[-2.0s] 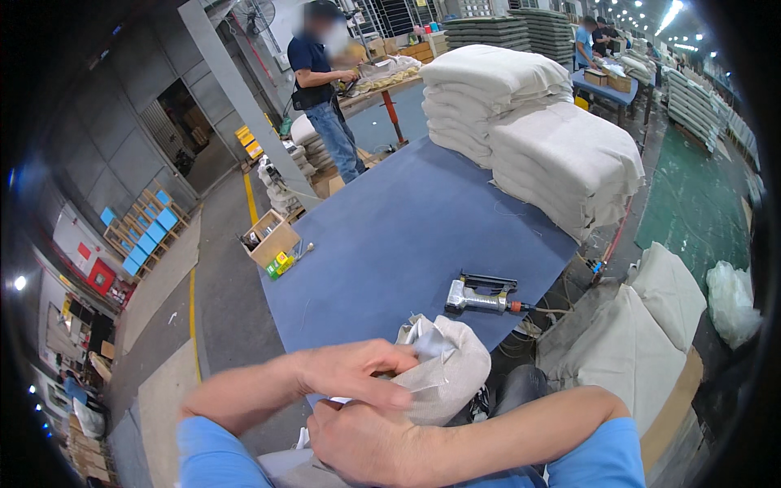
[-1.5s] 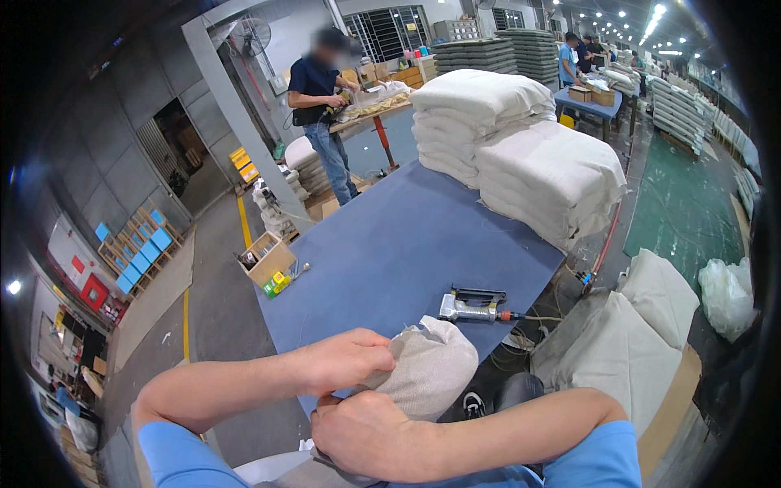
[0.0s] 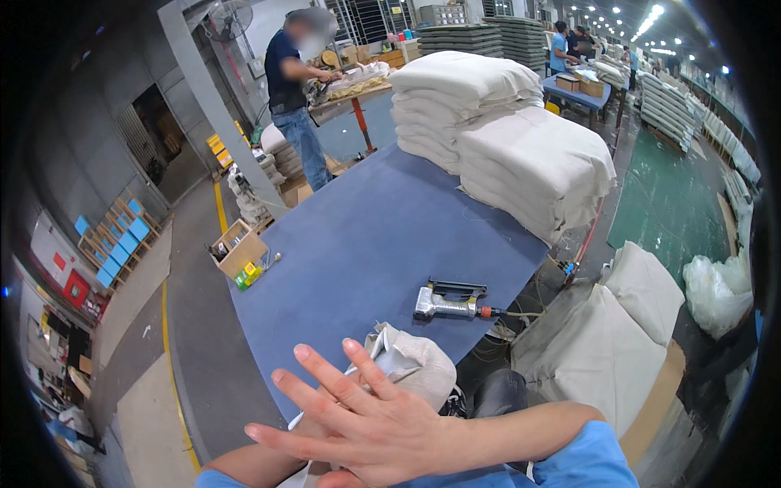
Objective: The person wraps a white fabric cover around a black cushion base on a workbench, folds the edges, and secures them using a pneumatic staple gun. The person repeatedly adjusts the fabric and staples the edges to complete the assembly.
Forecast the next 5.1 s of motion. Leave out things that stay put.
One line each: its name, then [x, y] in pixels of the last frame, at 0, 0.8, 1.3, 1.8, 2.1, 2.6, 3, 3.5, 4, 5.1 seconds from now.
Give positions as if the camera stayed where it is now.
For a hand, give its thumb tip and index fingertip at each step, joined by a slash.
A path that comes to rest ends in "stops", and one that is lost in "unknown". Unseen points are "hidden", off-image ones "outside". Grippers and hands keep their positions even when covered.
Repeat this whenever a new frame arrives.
fabric-covered seat cushion with black base: [388, 388] [384, 437] [325, 406] [314, 398] [316, 392] [319, 388] [307, 396] stops
silver pneumatic staple gun: [449, 301] [449, 301] [449, 301] [449, 301] [449, 301] [449, 301] [443, 297] [444, 355] [411, 368] [446, 289]
left hand: [370, 410]/[389, 406] [390, 420]/[390, 414] [368, 393]/[368, 392] [378, 380]/[374, 380] [378, 382]/[373, 384] [382, 379]/[376, 383] [382, 374]/[378, 382] [383, 367]/[382, 376] stops
right hand: outside/[259, 430] [472, 379]/[473, 348] [367, 366]/[336, 370] [431, 341]/[406, 356] [420, 324]/[401, 323] [406, 346]/[408, 338] [446, 313]/[446, 298] [444, 367]/[429, 344] [418, 382]/[402, 355] [450, 291]/[437, 268]

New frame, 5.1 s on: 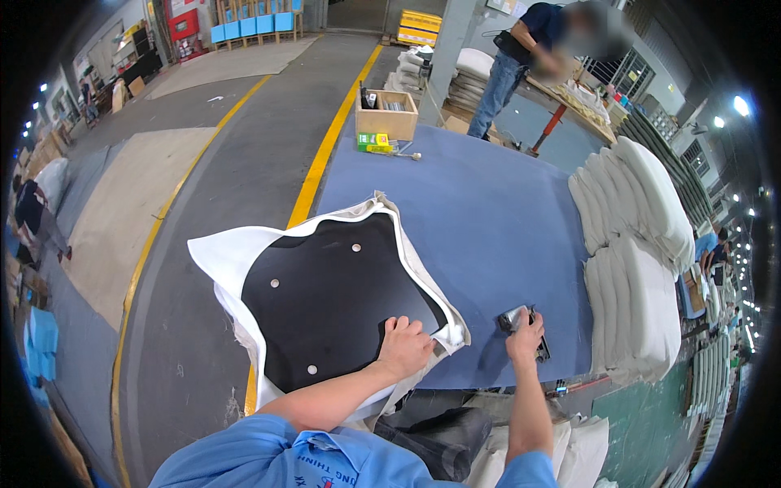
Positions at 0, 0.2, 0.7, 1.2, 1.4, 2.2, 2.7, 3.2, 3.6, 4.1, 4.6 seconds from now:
fabric-covered seat cushion with black base: [332, 300] [341, 299] [335, 295] [392, 206] [398, 232] [360, 260] [358, 243] [366, 233] [367, 246] [437, 280] [425, 334]
left hand: [435, 343]/[424, 345] [429, 343]/[421, 342] [259, 315]/[251, 314] [327, 284]/[322, 277] [280, 258]/[291, 257] [198, 161]/[230, 146] [252, 103]/[285, 109] [289, 79]/[321, 89] [320, 73]/[341, 90] [318, 123]/[378, 115] [293, 390]/[335, 358]
right hand: [518, 331]/[528, 306] [477, 324]/[474, 324] [462, 321]/[448, 320] [589, 281]/[593, 270] [567, 333]/[597, 309] [564, 415]/[539, 356] [563, 416]/[519, 335] [643, 414]/[615, 279] [564, 464]/[583, 323] [547, 455]/[555, 406] [534, 440]/[515, 421]

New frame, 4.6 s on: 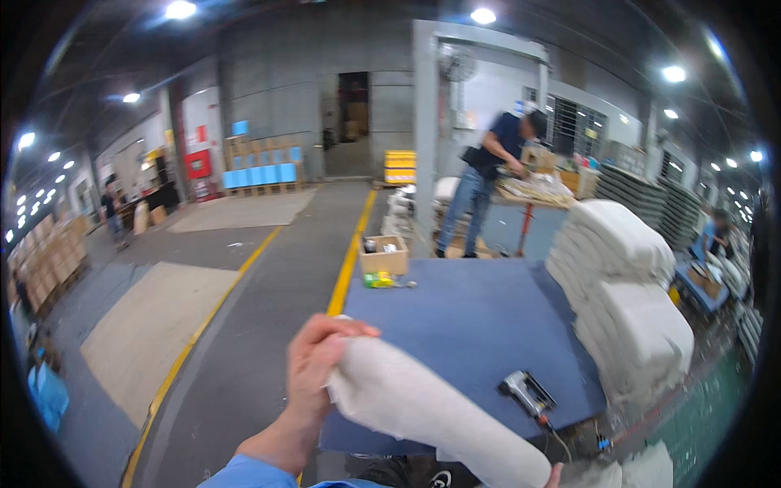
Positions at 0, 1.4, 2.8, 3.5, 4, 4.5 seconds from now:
fabric-covered seat cushion with black base: [433, 409] [643, 201] [614, 214] stops
left hand: [334, 340]/[351, 338] [333, 343]/[354, 341] [399, 445]/[407, 445] [427, 471]/[430, 470] [462, 420]/[467, 407] [456, 443]/[464, 422]
right hand: [552, 464]/[531, 457] [680, 274]/[668, 263] outside [528, 467]/[525, 468] [512, 414]/[514, 417] [512, 403]/[514, 409]

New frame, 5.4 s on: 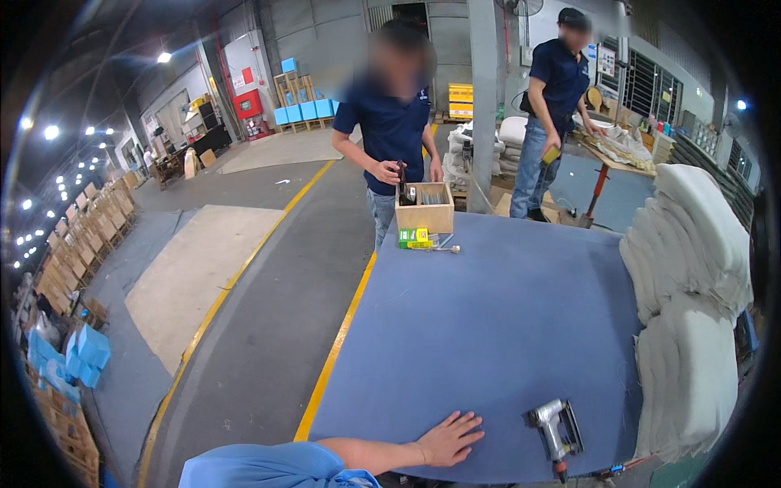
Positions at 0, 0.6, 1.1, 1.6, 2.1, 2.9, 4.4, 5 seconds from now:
seat cushion with loose fabric cover: outside outside outside outside outside hidden [660, 365] [435, 381]
left hand: [470, 449]/[485, 431] [428, 449]/[436, 438] [375, 446]/[380, 439] [382, 449]/[387, 445] [355, 448]/[362, 444] [361, 448]/[367, 443] [512, 435]/[519, 427] [292, 395]/[323, 391]
right hand: [544, 479]/[546, 480] outside outside outside outside outside unknown

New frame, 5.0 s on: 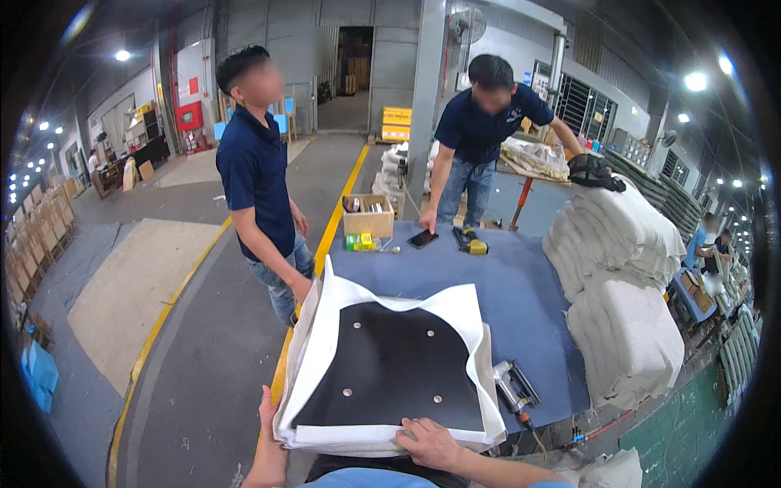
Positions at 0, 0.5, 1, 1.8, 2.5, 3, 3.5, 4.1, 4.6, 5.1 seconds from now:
silver pneumatic staple gun: [515, 387] [515, 387] [516, 379] [537, 375] stops
seat cushion with loose fabric cover: [390, 366] [391, 375] [389, 374] [390, 371] [408, 363] [418, 362] stops
left hand: [269, 382]/[297, 375] [309, 400]/[305, 389] [309, 400]/[303, 389] [304, 370]/[300, 367] [314, 345]/[313, 349] [318, 376]/[320, 379] [320, 437]/[317, 444] [315, 420]/[320, 430] [321, 420]/[322, 424] [306, 409]/[307, 409]
right hand: [414, 448]/[399, 434] [484, 399]/[486, 387] [510, 388]/[517, 378] [476, 382]/[483, 384] [502, 362]/[504, 371] [512, 414]/[509, 417] [503, 438]/[497, 441] [518, 419]/[514, 427] stops

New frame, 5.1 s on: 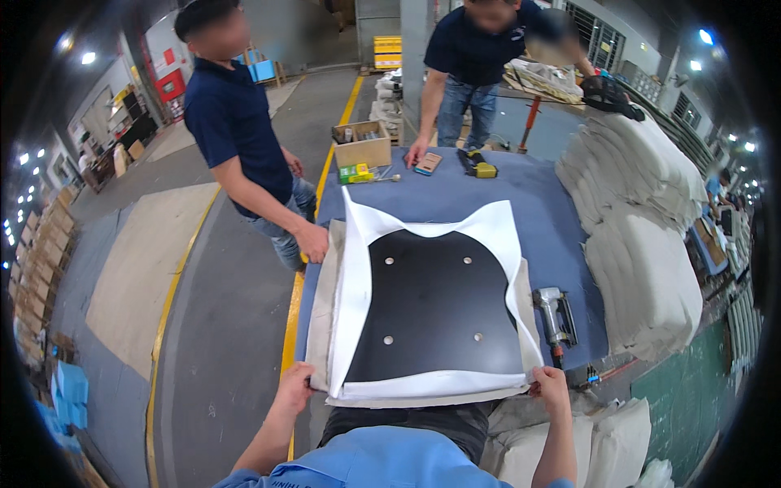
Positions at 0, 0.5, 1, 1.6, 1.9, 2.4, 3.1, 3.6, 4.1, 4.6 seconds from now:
seat cushion with loose fabric cover: [430, 303] [424, 302] [432, 301] [429, 302] [450, 283] [467, 201] [429, 352] [429, 346] [598, 319] [579, 317]
left hand: [313, 363]/[315, 363] [329, 310]/[332, 310] [331, 280]/[332, 283] [348, 267]/[348, 261] [358, 233]/[358, 218] [305, 207]/[327, 185] [295, 331]/[308, 332] [350, 298]/[357, 311] [505, 307]/[520, 320] [496, 346]/[499, 353]
right hand: [537, 365]/[534, 377] [524, 324]/[534, 323] [524, 297]/[524, 299] [522, 295]/[519, 292] [558, 304]/[557, 296] [586, 284]/[589, 271] [562, 375]/[558, 366] [518, 363]/[516, 349] [688, 291]/[684, 278] [624, 251]/[641, 225]

